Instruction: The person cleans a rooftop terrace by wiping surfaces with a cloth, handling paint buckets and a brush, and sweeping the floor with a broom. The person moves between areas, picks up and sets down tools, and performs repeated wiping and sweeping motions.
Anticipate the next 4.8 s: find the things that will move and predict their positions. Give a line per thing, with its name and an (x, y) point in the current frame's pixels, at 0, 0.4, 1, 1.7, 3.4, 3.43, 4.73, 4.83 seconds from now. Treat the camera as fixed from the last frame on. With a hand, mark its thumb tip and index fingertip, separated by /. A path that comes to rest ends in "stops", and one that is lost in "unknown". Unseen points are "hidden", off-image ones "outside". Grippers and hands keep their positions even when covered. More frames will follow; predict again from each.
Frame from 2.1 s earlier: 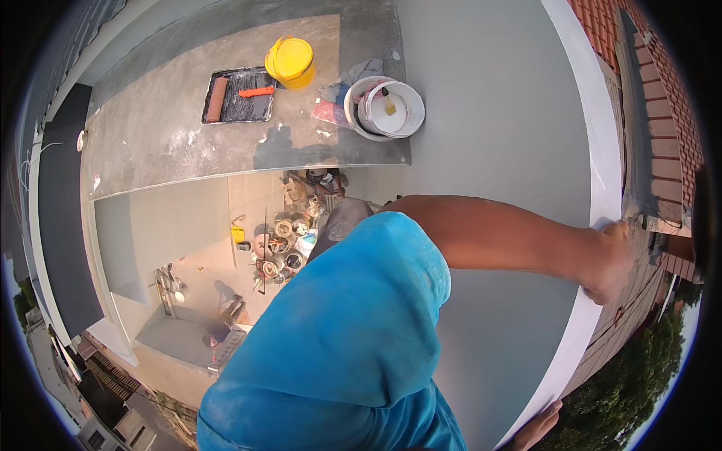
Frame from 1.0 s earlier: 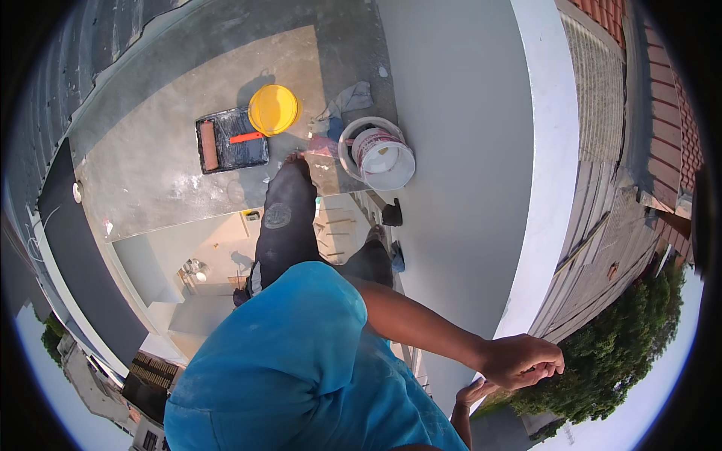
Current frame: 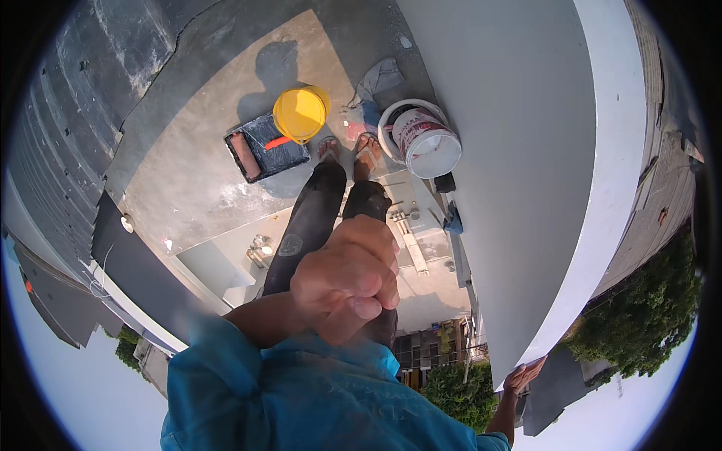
yellow lidded bucket: (300, 113) (303, 114) (338, 71) (351, 74) (334, 71) (334, 69) (357, 79) (357, 79)
left hand: (365, 292)/(359, 231) (299, 123)/(288, 130) (337, 73)/(332, 73) (297, 52)/(288, 52) (326, 41)/(325, 41) (325, 40)/(324, 40) (442, 128)/(452, 107) (444, 128)/(455, 107)
right hand: (524, 365)/(546, 357) (476, 351)/(475, 359) (347, 254)/(366, 252) (363, 250)/(379, 243) (325, 184)/(334, 178) (326, 179)/(334, 174) (309, 178)/(313, 183) (290, 182)/(289, 192)

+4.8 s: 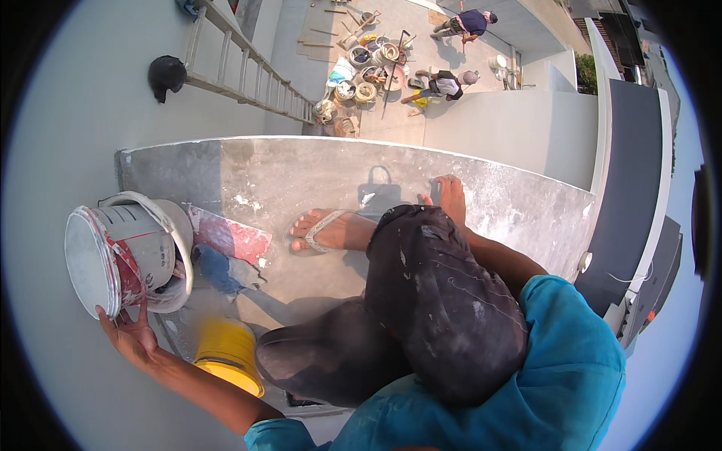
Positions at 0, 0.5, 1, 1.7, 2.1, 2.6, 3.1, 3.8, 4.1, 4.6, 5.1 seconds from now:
white paint bucket with red label: (118, 257) (102, 259) (126, 277) (179, 343) (238, 263) (226, 241) (223, 253) stops
paintbrush with black-tipped handle: hidden (121, 278) (121, 278) (121, 278) (174, 246) (244, 209) (235, 227) (243, 231) (245, 221) (246, 233) (224, 215)
blue denim rag: (217, 271) (217, 271) (217, 271) (217, 271) (217, 271) (217, 271) (217, 271) (234, 303) (220, 329) (209, 357) (232, 350)
left hand: (97, 307)/(101, 301) (122, 302)/(119, 298) (161, 323)/(145, 319) (229, 387)/(194, 368) (288, 291)/(256, 286) (267, 255)/(245, 262) (246, 267)/(242, 270) (239, 316)/(234, 321) (231, 353)/(226, 357) (215, 383)/(214, 376) (224, 376)/(225, 363)
right hand: (421, 196)/(434, 179) (424, 208)/(446, 196) (442, 192)/(457, 184) (408, 79)/(406, 60) (271, 252)/(249, 249) (254, 219)/(245, 210) (232, 237)/(233, 229) (237, 235)/(234, 231) (239, 225)/(240, 218) (250, 234)/(246, 229) (235, 232)/(233, 224)

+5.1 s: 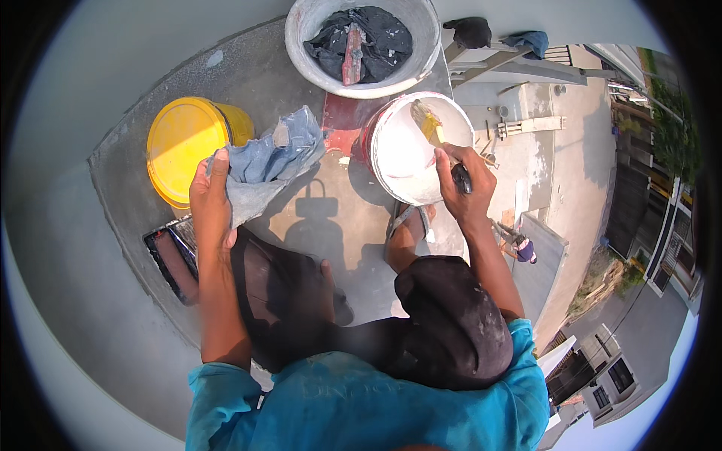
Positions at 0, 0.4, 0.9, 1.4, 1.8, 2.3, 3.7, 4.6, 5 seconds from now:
paintbrush with black-tipped handle: (440, 141) (433, 152) (428, 139) (245, 155) (261, 178) (287, 208) (290, 195) (286, 200) (288, 194)
blue denim rag: (271, 161) (273, 185) (242, 165) (211, 171) (263, 170) (291, 159) (292, 187) (279, 185) (268, 160)
left hand: (218, 155)/(225, 150) (248, 183)/(242, 186) (191, 188)/(213, 166) (214, 225)/(220, 202) (267, 174)/(280, 144) (283, 166)/(290, 155) (278, 197)/(287, 172) (275, 190)/(284, 171) (269, 167)/(276, 157)
right hand: (434, 156)/(439, 153) (440, 153)/(441, 152) (475, 140)/(463, 139) (296, 164)/(285, 143) (298, 183)/(298, 169) (320, 211)/(304, 203) (341, 195)/(315, 199) (340, 207)/(311, 213) (313, 198)/(296, 208)

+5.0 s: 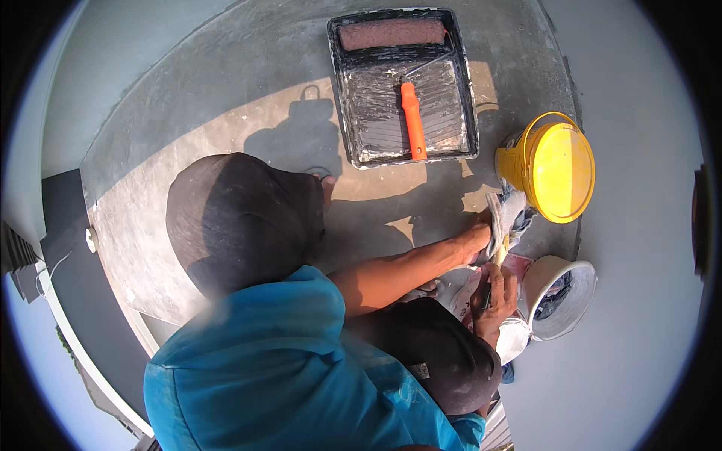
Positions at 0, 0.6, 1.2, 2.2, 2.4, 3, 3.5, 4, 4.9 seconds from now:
paintbrush with black-tipped handle: (499, 257) (510, 261) (508, 258) (521, 255) (524, 254) (496, 267) (492, 156) (505, 197) (505, 189)
blue denim rag: (507, 220) (505, 213) (506, 216) (482, 199) (480, 203) (491, 218) (501, 212) (483, 233) (483, 233)
left hand: (504, 223)/(508, 229) (506, 209)/(503, 218) (517, 195)/(505, 204) (481, 170)/(490, 186) (474, 172)/(493, 184) (496, 188)/(492, 200) (525, 192)/(527, 173) (523, 211)/(524, 186) (496, 183)/(514, 194)
right hand: (486, 273)/(489, 264) (505, 246)/(511, 241) (492, 237)/(503, 237) (529, 268)/(532, 265) (522, 262)/(528, 259) (494, 256)/(493, 251) (406, 314)/(407, 304) (313, 289)/(283, 304) (309, 287)/(279, 303)

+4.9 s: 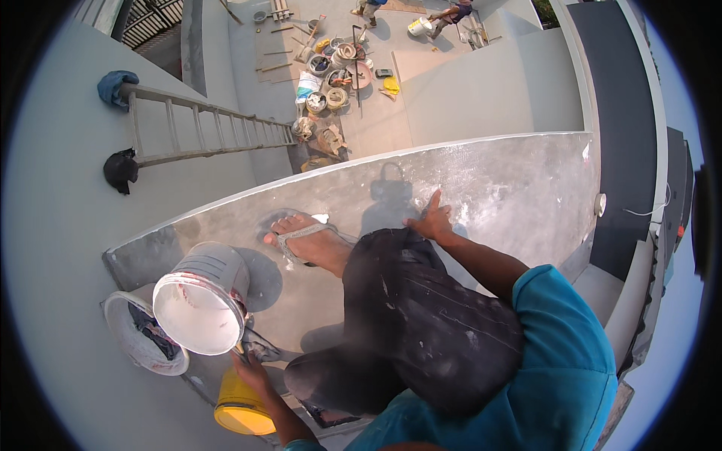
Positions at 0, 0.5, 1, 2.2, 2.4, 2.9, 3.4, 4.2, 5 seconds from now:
paintbrush with black-tipped handle: (240, 351) (234, 345) (223, 332) hidden hidden hidden hidden hidden hidden
left hand: (251, 354)/(230, 348) (242, 352)/(229, 347) (234, 340)/(227, 340) (258, 309)/(245, 304) (265, 300)/(251, 294) (369, 214)/(352, 202) (549, 154)/(535, 154) (577, 163)/(578, 143) (572, 163)/(574, 145)
right hand: (404, 223)/(440, 191) (344, 224)/(331, 202) (388, 199)/(385, 186) (475, 278)/(477, 268) (484, 265)/(486, 254) (515, 250)/(524, 258) (506, 245)/(519, 265) (506, 262)/(500, 284) (584, 230)/(584, 237)

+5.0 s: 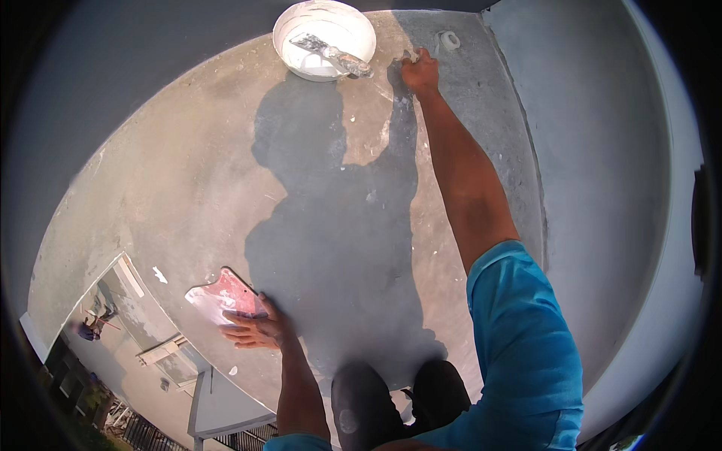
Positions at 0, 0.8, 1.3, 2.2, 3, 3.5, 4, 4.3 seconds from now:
red plastic scraper with white stains: (226, 297) (226, 297) (226, 297) (226, 297) (229, 297) (232, 323) (360, 351) (449, 357)
white tub with putty knife: (324, 39) (324, 39) (324, 39) (336, 34) (417, 276) (439, 327) (439, 327) (449, 312)
small paint-stained scraper blade: (411, 53) (452, 135) (456, 142) (398, 72) (457, 315) (451, 346) (455, 325) (451, 325)
left hand: (259, 293)/(223, 314) (265, 293)/(228, 312) (280, 286)/(234, 304) (279, 282)/(236, 299) (268, 280)/(224, 305) (220, 344)/(218, 335) (339, 362)/(335, 358) (409, 358)/(420, 353)
right hand: (402, 65)/(420, 56) (408, 52)/(427, 27) (439, 107)/(450, 93) (384, 39)/(384, 47) (448, 282)/(449, 276) (444, 337)/(460, 320) (464, 318)/(464, 309) (441, 319)/(445, 306)

